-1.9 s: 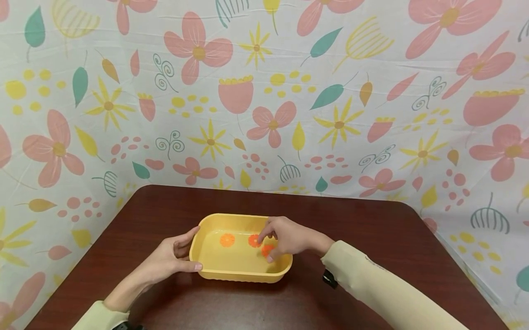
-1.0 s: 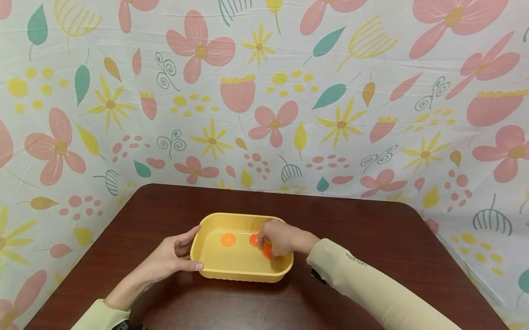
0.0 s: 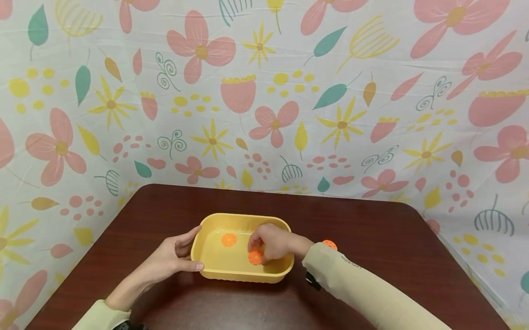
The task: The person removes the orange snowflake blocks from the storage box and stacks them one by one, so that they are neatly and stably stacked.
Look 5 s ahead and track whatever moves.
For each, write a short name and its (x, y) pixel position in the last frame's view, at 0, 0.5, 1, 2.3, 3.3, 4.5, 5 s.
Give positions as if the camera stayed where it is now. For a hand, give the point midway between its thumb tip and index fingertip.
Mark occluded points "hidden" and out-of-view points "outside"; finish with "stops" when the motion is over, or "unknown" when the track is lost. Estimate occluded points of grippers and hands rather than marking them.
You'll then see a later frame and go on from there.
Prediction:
orange snowflake block: (255, 257) (247, 257) (244, 256) (240, 256) (241, 257) (239, 252) (246, 244)
right hand: (266, 259) (258, 257) (256, 256) (251, 255) (250, 259) (250, 253) (255, 246)

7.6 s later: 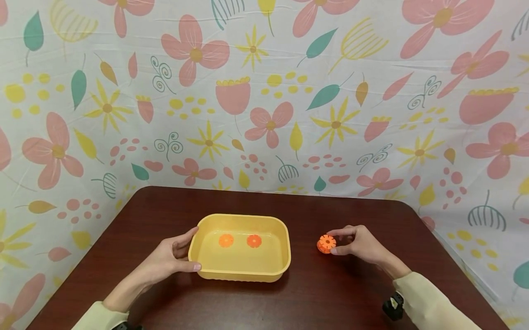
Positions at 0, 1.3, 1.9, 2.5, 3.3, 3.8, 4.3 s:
right hand: (338, 242) (337, 245) (337, 244) (334, 238) (290, 236) (267, 237) (251, 243)

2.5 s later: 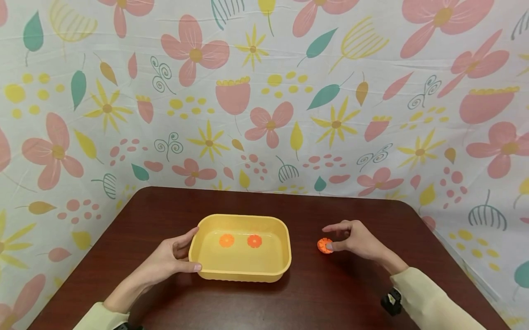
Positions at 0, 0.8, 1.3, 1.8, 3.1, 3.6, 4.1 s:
orange snowflake block: (226, 240) (226, 240) (226, 240) (226, 240) (227, 240) (229, 250) (229, 251)
right hand: (334, 238) (290, 237) (267, 237) (251, 243) (236, 247) (240, 250) (241, 252)

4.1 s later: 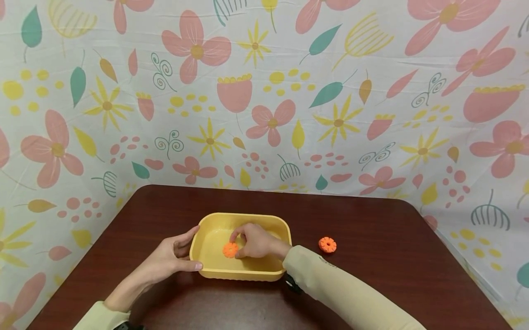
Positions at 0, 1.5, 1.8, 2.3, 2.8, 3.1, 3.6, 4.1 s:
orange snowflake block: (231, 250) (232, 247) (234, 246) (237, 243) (246, 239) (254, 237) (272, 235) (291, 233)
right hand: (242, 251) (242, 248) (243, 247) (248, 245) (256, 239) (264, 237) (283, 235) (302, 234)

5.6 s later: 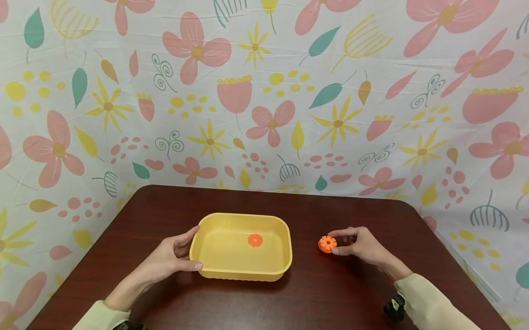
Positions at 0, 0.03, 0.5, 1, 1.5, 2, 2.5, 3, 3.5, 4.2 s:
right hand: (339, 242) (339, 242) (339, 243) (339, 243) (336, 242) (321, 241) (301, 239) (275, 235) (262, 238) (258, 245)

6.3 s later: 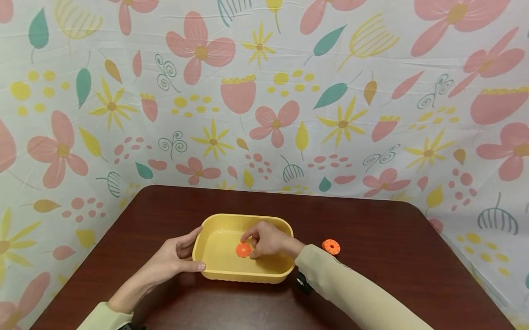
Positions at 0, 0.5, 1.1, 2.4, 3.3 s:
dark orange snowflake block: (243, 249) (244, 252) (243, 250) (238, 247) (249, 240)
right hand: (255, 251) (255, 254) (253, 252) (248, 249) (260, 241)

